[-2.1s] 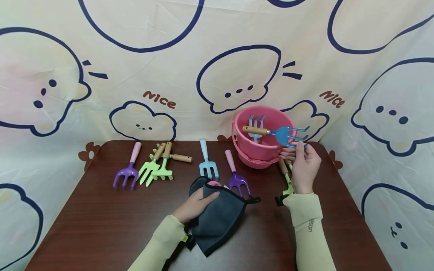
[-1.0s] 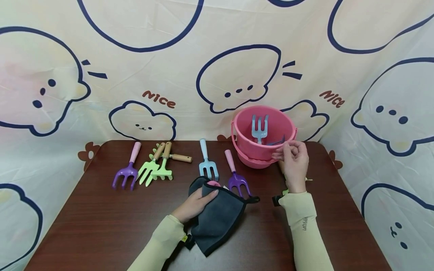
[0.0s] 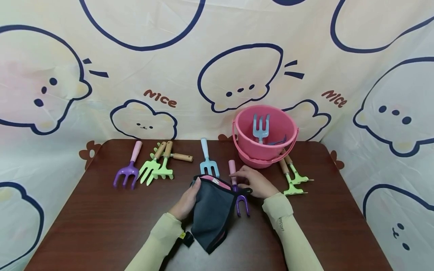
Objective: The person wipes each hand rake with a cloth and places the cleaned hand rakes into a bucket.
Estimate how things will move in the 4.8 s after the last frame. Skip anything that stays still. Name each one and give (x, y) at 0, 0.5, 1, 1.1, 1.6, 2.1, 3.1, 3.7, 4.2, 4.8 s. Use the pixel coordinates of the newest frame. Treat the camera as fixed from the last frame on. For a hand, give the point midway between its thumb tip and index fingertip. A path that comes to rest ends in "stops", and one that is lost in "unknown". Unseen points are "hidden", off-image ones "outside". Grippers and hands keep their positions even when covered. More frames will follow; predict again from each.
grey and pink cloth: (213, 212) (212, 212) (213, 212) (213, 211) (203, 196) (201, 192) (200, 191) (205, 198) stops
purple hand rake with pink handle: (237, 190) (238, 191) (241, 195) (241, 189) (240, 179) (239, 153) (221, 155) (204, 166) stops
left hand: (202, 180) (202, 181) (199, 183) (199, 183) (183, 169) (181, 166) (178, 164) (197, 171) (192, 174) (190, 174)
right hand: (229, 182) (228, 188) (236, 188) (238, 187) (247, 179) (245, 163) (223, 168) (209, 178) (208, 182) (211, 183)

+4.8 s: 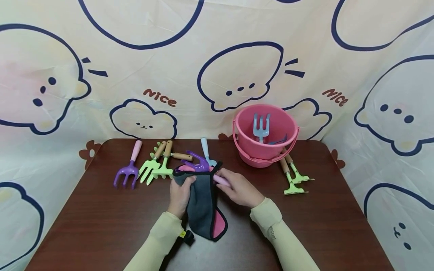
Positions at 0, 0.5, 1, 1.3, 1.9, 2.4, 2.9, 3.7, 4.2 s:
purple hand rake with pink handle: (205, 167) (210, 168) (213, 170) (209, 173) (209, 175) (210, 174) (216, 185) stops
left hand: (190, 174) (185, 173) (185, 166) (193, 171) (183, 169) (179, 166) (192, 171) (186, 176) (192, 170)
right hand: (212, 183) (217, 182) (219, 181) (215, 184) (215, 185) (220, 184) (218, 190) stops

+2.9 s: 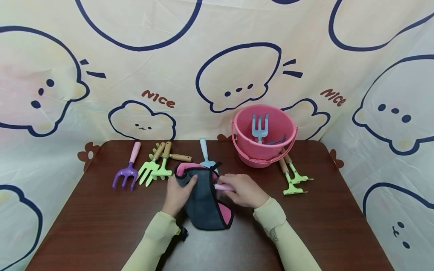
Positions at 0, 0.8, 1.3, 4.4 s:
purple hand rake with pink handle: (216, 186) (213, 184) (215, 185) (207, 157)
right hand: (217, 191) (219, 188) (220, 189) (215, 173)

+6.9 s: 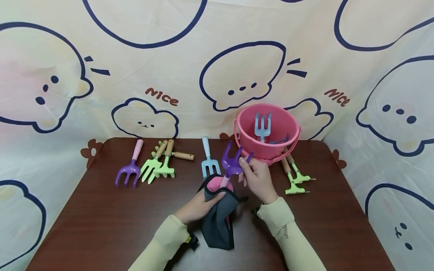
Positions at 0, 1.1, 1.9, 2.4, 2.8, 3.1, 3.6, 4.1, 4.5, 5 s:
grey and pink cloth: (218, 213) (210, 218) (209, 219) (206, 214) (200, 205) (197, 197) (197, 196) (196, 199) (195, 190) (201, 197)
purple hand rake with pink handle: (231, 169) (281, 134) (245, 122) stops
light blue plastic hand rake: (209, 159) (209, 159) (209, 159) (209, 159) (209, 159) (222, 164) (227, 168) (230, 172) (233, 170) (242, 182)
left hand: (222, 189) (215, 195) (216, 195) (206, 187) (191, 178) (180, 168) (181, 165) (184, 168) (178, 162) (186, 159)
right hand: (234, 167) (285, 139) (270, 139) (219, 171) (214, 182) (225, 174) (231, 170) (230, 173) (234, 168) (235, 168)

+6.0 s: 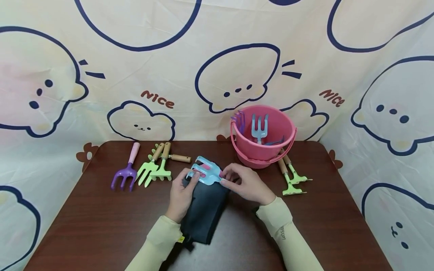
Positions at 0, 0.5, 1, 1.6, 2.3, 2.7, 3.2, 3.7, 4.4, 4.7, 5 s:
grey and pink cloth: (205, 206) (208, 208) (208, 207) (186, 179) (203, 184) (201, 189) (195, 188) (190, 187) (180, 173) (197, 185) (196, 185)
light blue plastic hand rake: (216, 176) (225, 165) (230, 160) (233, 158) (218, 167) (208, 175) (207, 176) (207, 176) (206, 176) (204, 176) (203, 175)
left hand: (197, 175) (200, 182) (200, 186) (165, 159) (198, 174) (193, 173) (185, 169) (181, 168) (167, 164) (180, 168) (186, 170)
right hand: (217, 179) (224, 172) (229, 168) (232, 166) (217, 176) (205, 185) (206, 186) (205, 186) (205, 185) (202, 187) (201, 189)

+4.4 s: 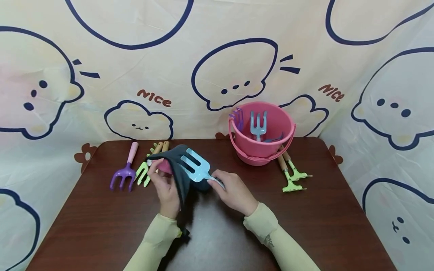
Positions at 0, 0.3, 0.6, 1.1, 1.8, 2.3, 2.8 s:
grey and pink cloth: (178, 172) (195, 184) (195, 183) (193, 188) (187, 185) (188, 179) (194, 185)
light blue plastic hand rake: (205, 175) (203, 175) (201, 174) (199, 170) (202, 173) (209, 185) (208, 186)
left hand: (165, 163) (179, 167) (184, 169) (177, 167) (174, 165) (180, 164) (187, 176)

